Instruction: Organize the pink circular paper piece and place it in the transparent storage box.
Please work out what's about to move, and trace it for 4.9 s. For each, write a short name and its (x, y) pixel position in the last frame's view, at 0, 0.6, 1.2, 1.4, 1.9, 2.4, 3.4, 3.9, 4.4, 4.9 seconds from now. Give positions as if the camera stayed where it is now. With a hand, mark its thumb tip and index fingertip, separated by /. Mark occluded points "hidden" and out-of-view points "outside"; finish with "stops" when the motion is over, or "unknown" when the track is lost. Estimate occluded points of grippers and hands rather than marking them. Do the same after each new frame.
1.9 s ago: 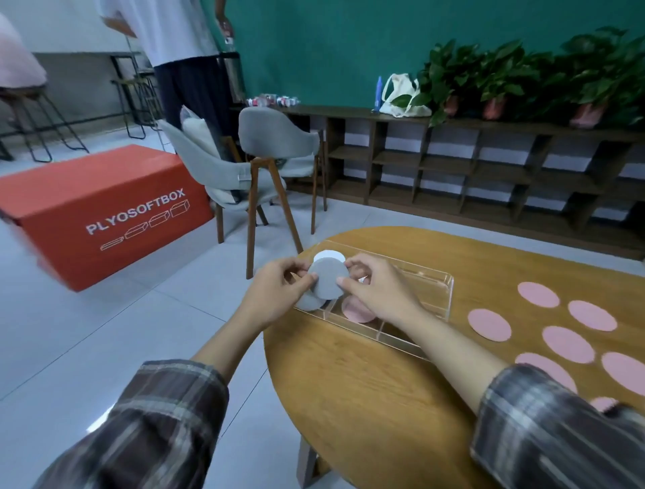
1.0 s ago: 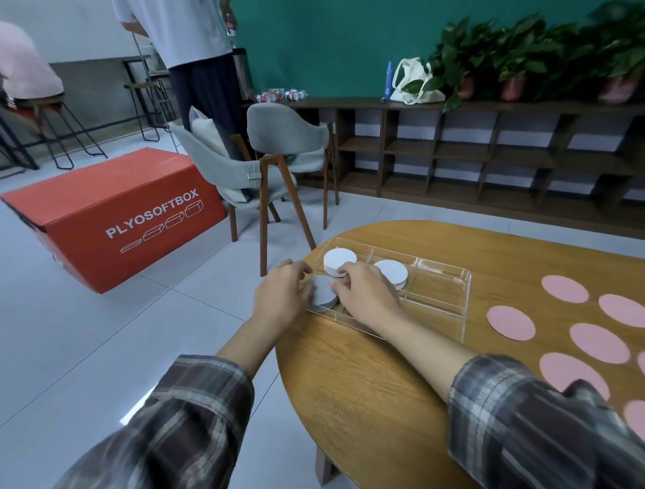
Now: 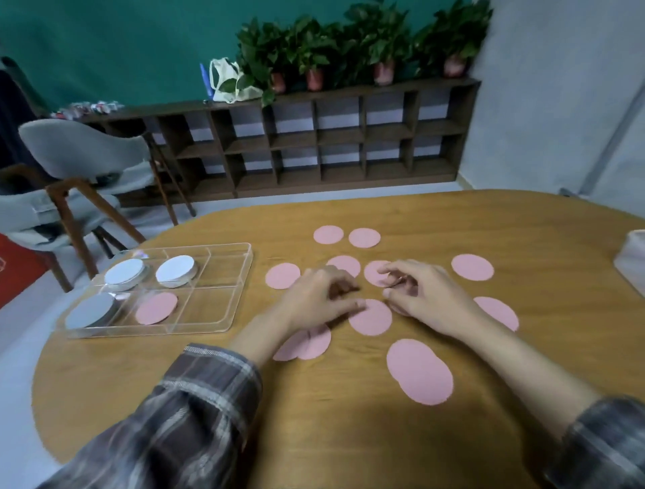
pink paper circle: (370, 317) (370, 317) (377, 282) (370, 282) (370, 282) hidden hidden hidden hidden hidden
pink paper circle: hidden hidden (320, 302) (318, 300) (329, 291) (354, 290) hidden hidden hidden hidden
pink paper circle: hidden hidden hidden hidden (314, 305) (314, 305) (349, 287) (354, 286) stops
left hand: (365, 305)/(358, 290) (355, 300)/(350, 292) (334, 314)/(330, 287) (332, 307)/(323, 284) (339, 281)/(328, 278) (342, 290)/(327, 283) (340, 282)/(335, 281) (346, 282)/(336, 285) (310, 278)/(300, 274) (311, 268)/(306, 283)
right hand: (387, 293)/(377, 274) (372, 281)/(364, 278) (373, 278)/(367, 277) (367, 280)/(360, 277) (372, 277)/(356, 275) (366, 285)/(356, 281) (377, 271)/(356, 263) (366, 281)/(353, 268) (371, 280)/(358, 278) (371, 280)/(358, 278)

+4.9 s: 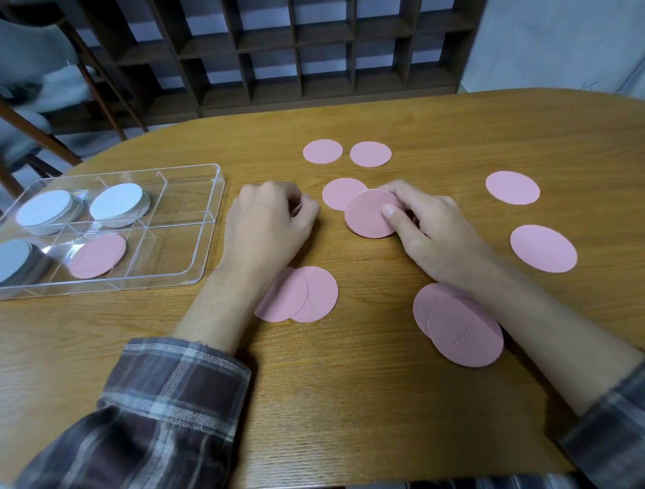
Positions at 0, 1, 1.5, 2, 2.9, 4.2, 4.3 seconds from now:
pink paper circle: hidden (364, 221) (373, 225) (381, 220) hidden hidden hidden
pink paper circle: (281, 295) (281, 295) (281, 295) (282, 292) (359, 226) (385, 211) (384, 212)
pink paper circle: (315, 293) (315, 293) (315, 293) (315, 293) (315, 293) (332, 240) (337, 235)
left hand: (306, 193)/(300, 214) (361, 211)/(351, 214) (301, 270)/(304, 252) (292, 274)/(288, 268) (348, 215)/(327, 220) (339, 235)/(347, 242) (343, 225)/(351, 235)
right hand: (390, 207)/(372, 205) (377, 211)/(356, 195) (385, 221)/(368, 210) (391, 217)/(367, 190) (391, 205)/(357, 191) (404, 204)/(381, 189) (402, 204)/(380, 190)

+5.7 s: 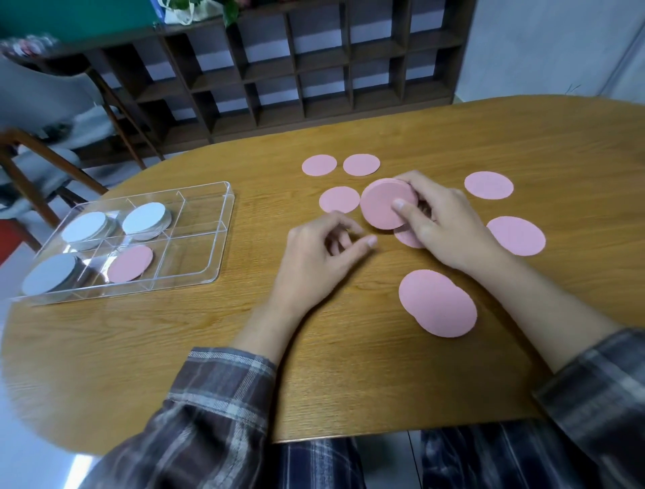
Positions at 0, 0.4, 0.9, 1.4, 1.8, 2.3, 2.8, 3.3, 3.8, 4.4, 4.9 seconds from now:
pink paper circle: (389, 205) (436, 207) (449, 208) hidden hidden hidden hidden hidden hidden hidden hidden
pink paper circle: (445, 311) (445, 311) (421, 272) (417, 234) (422, 221) hidden hidden hidden hidden hidden hidden
pink paper circle: (423, 290) (423, 290) (423, 290) (423, 290) (423, 290) (414, 227) (416, 223) (420, 221) (451, 201) (443, 206) hidden
left hand: (374, 239)/(360, 234) (431, 304)/(415, 260) (423, 274)/(410, 251) (416, 234)/(386, 243) (414, 243)/(396, 238) (402, 225)/(389, 226) (403, 221)/(383, 209) (413, 223)/(400, 211) (415, 251)/(407, 226) (391, 219)/(390, 219) (405, 222)/(403, 205)
right hand: (398, 203)/(387, 193) (444, 205)/(432, 191) (458, 207)/(445, 190) (443, 212)/(418, 197) (435, 218)/(419, 196) (444, 213)/(424, 190) (443, 213)/(413, 201) (430, 222)/(417, 190) (461, 201)/(452, 184) (448, 206)/(432, 190) (436, 210)/(413, 189)

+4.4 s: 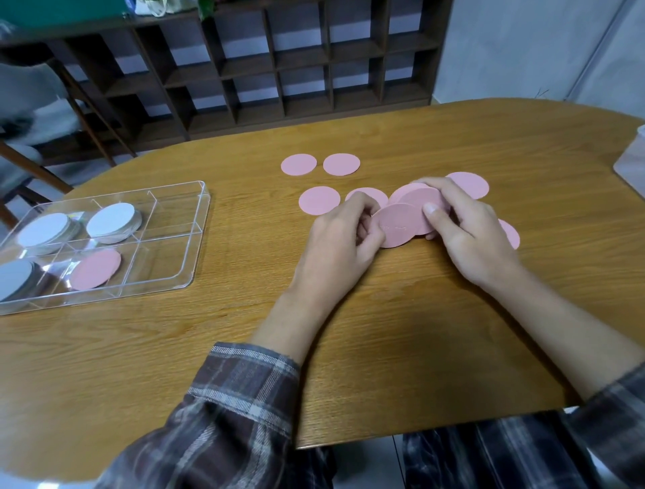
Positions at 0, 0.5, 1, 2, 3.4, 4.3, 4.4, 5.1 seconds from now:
pink paper circle: (394, 225) (401, 226) (399, 223) (419, 211) hidden hidden hidden hidden
pink paper circle: (367, 200) (367, 200) (367, 200) (372, 214) (402, 217) (411, 210) (411, 210) hidden
pink paper circle: (319, 201) (319, 201) (319, 201) (319, 201) (322, 200) (360, 219) (370, 228) (393, 221)
left hand: (372, 220)/(371, 220) (386, 223)/(384, 205) (386, 219)/(379, 200) (356, 201)/(353, 212) (346, 223)/(320, 203) (341, 198)/(345, 208) (352, 205)/(356, 213) (379, 218)/(373, 195)
right hand: (428, 206)/(413, 191) (417, 210)/(394, 190) (412, 216)/(402, 207) (434, 205)/(423, 196) (419, 216)/(406, 196) (426, 211)/(419, 174) (426, 212)/(421, 172) (402, 220)/(407, 173)

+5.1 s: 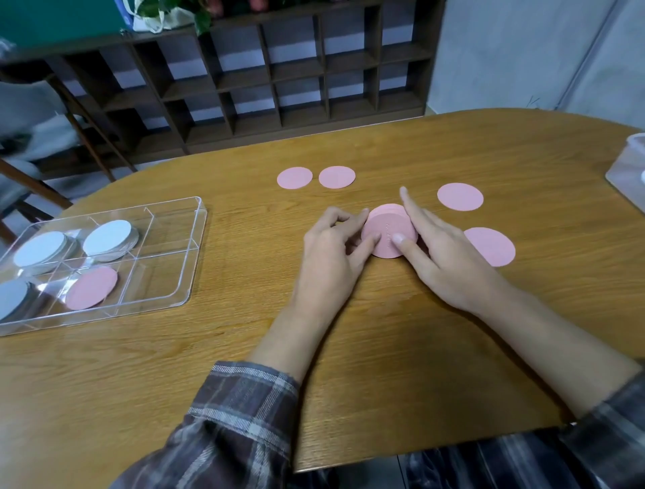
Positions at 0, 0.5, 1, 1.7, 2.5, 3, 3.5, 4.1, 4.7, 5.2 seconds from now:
pink paper circle: (337, 177) (337, 177) (337, 177) (337, 215) (355, 240) (377, 238) (383, 236) (392, 231) (395, 228) hidden
pink paper circle: (294, 178) (294, 178) (294, 178) (301, 202) (304, 219) (307, 232) (307, 232) (322, 231) (357, 247) (380, 240)
left hand: (375, 232)/(368, 209) (358, 222)/(344, 206) (341, 197)/(330, 175) (353, 223)/(327, 219) (341, 220)/(342, 238) (364, 238)/(359, 216) (371, 233)/(360, 220) (329, 230)/(328, 234) (341, 220)/(344, 228) (369, 239)/(360, 206)
right hand: (397, 233)/(402, 187) (400, 233)/(392, 201) (402, 231)/(393, 202) (404, 231)/(395, 202) (407, 229)/(396, 203) (406, 229)/(389, 198) (395, 236)/(384, 203) (404, 233)/(395, 212) (407, 231)/(397, 199) (412, 226)/(389, 200)

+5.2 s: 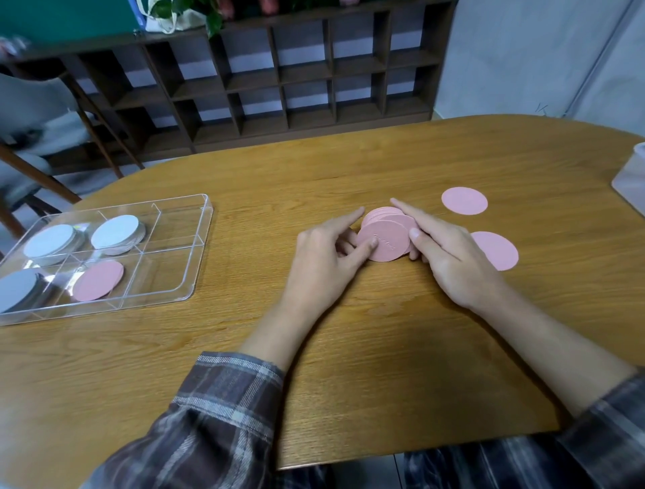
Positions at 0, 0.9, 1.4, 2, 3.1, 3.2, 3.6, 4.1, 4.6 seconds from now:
pink paper circle: (383, 241) (401, 242) (520, 222) (509, 199) (503, 211) (503, 212) hidden hidden hidden
pink paper circle: (494, 251) (494, 251) (494, 251) (501, 249) (473, 221) (473, 221) (488, 214) (494, 211) (507, 205)
left hand: (373, 240)/(364, 207) (383, 239)/(376, 214) (478, 263)/(461, 236) (501, 273)/(489, 238) (451, 216)/(446, 191) (452, 215)/(444, 185) (462, 212)/(460, 194) (467, 207)/(457, 199) (467, 221)/(437, 212)
right hand: (415, 228)/(393, 201) (406, 244)/(401, 224) (524, 227)/(522, 205) (513, 206)/(512, 185) (515, 210)/(499, 174) (514, 210)/(495, 176) (521, 212)/(499, 175) (502, 211)/(495, 190) (514, 205)/(508, 189)

